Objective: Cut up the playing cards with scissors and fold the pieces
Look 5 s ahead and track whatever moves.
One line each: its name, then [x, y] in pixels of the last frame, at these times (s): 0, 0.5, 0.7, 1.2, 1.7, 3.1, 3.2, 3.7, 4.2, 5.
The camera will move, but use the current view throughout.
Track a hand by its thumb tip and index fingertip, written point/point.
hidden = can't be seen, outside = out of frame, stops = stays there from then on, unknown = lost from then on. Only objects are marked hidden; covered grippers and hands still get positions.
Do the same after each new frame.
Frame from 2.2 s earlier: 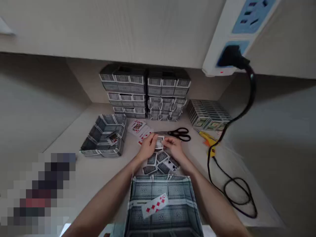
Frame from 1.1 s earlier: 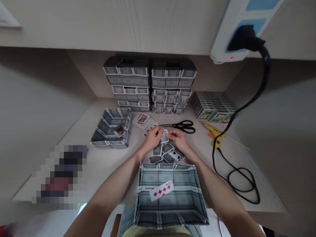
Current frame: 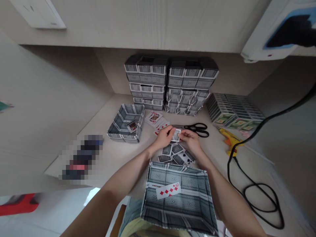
folded card piece: [176, 135] [176, 134] [177, 135] [177, 136] [177, 135] [179, 134] [179, 134] [179, 134] [180, 134] [182, 131]
right hand: [179, 135]/[180, 135] [179, 134]/[180, 135] [180, 132]/[180, 135] [180, 133]/[180, 140] [181, 131]/[180, 137] [182, 130]/[182, 137] [183, 130]/[182, 137] [183, 130]/[183, 137] [181, 131]/[182, 137] [184, 130]/[184, 135]

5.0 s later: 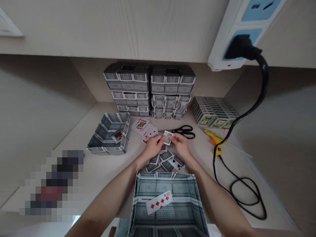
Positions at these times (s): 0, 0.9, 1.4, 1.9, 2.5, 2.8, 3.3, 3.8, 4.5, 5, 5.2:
folded card piece: [167, 138] [166, 138] [167, 137] [165, 141] [165, 142] [164, 142] [164, 142] [173, 131] [163, 141] hidden hidden
bunch of cut card pieces: [163, 162] [163, 162] [163, 162] [163, 162] [163, 162] [163, 162] [163, 162] [163, 162] [161, 141] [154, 133] [155, 134]
left hand: [166, 138]/[162, 146] [164, 136]/[161, 146] [164, 138]/[162, 146] [162, 142]/[162, 144] [164, 141]/[162, 146] [163, 140]/[159, 145] [163, 139]/[158, 147] [162, 154]/[162, 139] [164, 150]/[165, 135] [154, 138]/[156, 128] [152, 137]/[158, 131]
right hand: [169, 136]/[170, 141] [169, 137]/[169, 143] [170, 137]/[170, 141] [168, 140]/[167, 140] [169, 141]/[167, 142] [168, 140]/[166, 140] [167, 140]/[168, 143] [177, 133]/[178, 131] [170, 139]/[166, 134] [167, 156]/[163, 148] [168, 152]/[163, 147]

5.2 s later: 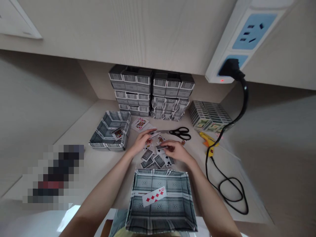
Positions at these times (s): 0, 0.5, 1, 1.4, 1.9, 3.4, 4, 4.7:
bunch of cut card pieces: [154, 134] [157, 137] [155, 138] [154, 136] [158, 140] [159, 144] [152, 134] [157, 138]
left hand: [151, 136]/[157, 132] [155, 137]/[158, 135] [153, 137]/[157, 134] [154, 135]/[156, 132] [159, 139]/[161, 135] [158, 144]/[164, 141] [151, 134]/[153, 130] [154, 137]/[157, 132]
right hand: [165, 151]/[160, 147] [171, 138]/[169, 137] [165, 150]/[167, 148] [171, 141]/[171, 143] [164, 143]/[164, 141] [167, 145]/[166, 141] [156, 154]/[148, 156] [170, 139]/[166, 137]

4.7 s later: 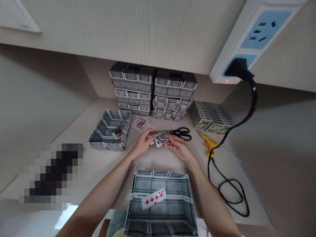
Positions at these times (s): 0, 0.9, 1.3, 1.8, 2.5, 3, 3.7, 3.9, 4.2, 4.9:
bunch of cut card pieces: [157, 138] [157, 140] [160, 143] [164, 142] [167, 140] [166, 141] [168, 144] [165, 144] [163, 144] [163, 141]
small face card piece: [118, 133] [118, 133] [118, 133] [118, 133] [115, 127] [152, 130] hidden hidden hidden hidden
left hand: [155, 137]/[158, 132] [158, 144]/[161, 135] [160, 145]/[160, 138] [157, 148]/[156, 138] [113, 128]/[110, 128] [146, 132]/[148, 130] [161, 146]/[164, 144] [165, 154]/[166, 138] [164, 152]/[166, 137] [160, 147]/[163, 139]
right hand: [171, 139]/[166, 137] [167, 146]/[163, 137] [162, 147]/[161, 139] [167, 144]/[166, 136] [169, 140]/[167, 134] [168, 143]/[168, 136] [167, 145]/[164, 138] [168, 145]/[165, 139] [164, 147]/[165, 145] [164, 145]/[165, 144]

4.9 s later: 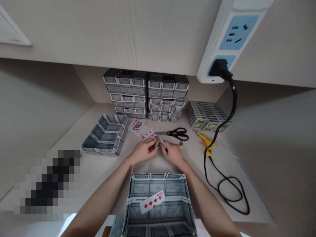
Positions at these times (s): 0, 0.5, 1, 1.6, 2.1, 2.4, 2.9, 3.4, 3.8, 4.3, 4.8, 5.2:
bunch of cut card pieces: [160, 143] [156, 141] hidden hidden [112, 139] stops
black face card strip: [144, 145] [144, 145] [144, 145] [144, 145] hidden hidden hidden [150, 150] [155, 148] [156, 147] [157, 149] [157, 149]
face card scrap: hidden hidden [157, 138] [157, 138] [157, 138] [158, 139] [157, 143] [157, 144] [157, 145] [157, 145] hidden hidden
tiny card corner scrap: [181, 143] [181, 143] [181, 143] [181, 143] [181, 143] [181, 143] [181, 143] [181, 143] [178, 142] [162, 146] [163, 147] [164, 147]
left hand: [157, 149]/[160, 141] [153, 144]/[153, 146] unknown
right hand: [161, 146]/[162, 146] [158, 150]/[160, 144] [158, 149]/[159, 145] [158, 148]/[158, 146] [162, 144]/[160, 142] [160, 144]/[161, 138] [162, 146]/[161, 142] [160, 148]/[161, 145] [175, 139]/[176, 140] [163, 143]/[166, 150] [160, 145]/[160, 146] [173, 138]/[171, 134]

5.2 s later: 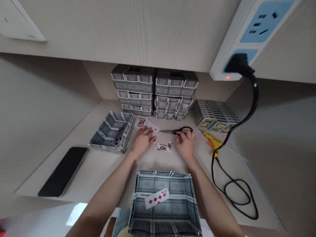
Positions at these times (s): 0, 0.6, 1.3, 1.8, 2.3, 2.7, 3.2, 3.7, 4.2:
red diamond face card strip: hidden hidden [155, 135] [154, 135] [164, 139] [163, 141] [161, 140] [162, 140] [164, 140]
left hand: [155, 138]/[155, 133] [152, 135]/[150, 126] [154, 137]/[151, 131] [156, 138]/[154, 132] [161, 141]/[164, 138] [163, 151]/[165, 139] [165, 145]/[163, 139] [164, 139]/[164, 139] [164, 140]/[164, 141]
right hand: [179, 137]/[177, 133] [179, 137]/[178, 132] [178, 138]/[177, 133] [175, 139]/[173, 135] [170, 139]/[170, 138] [166, 143]/[167, 142] [161, 147]/[163, 142] [165, 143]/[163, 140] [166, 142]/[166, 140]

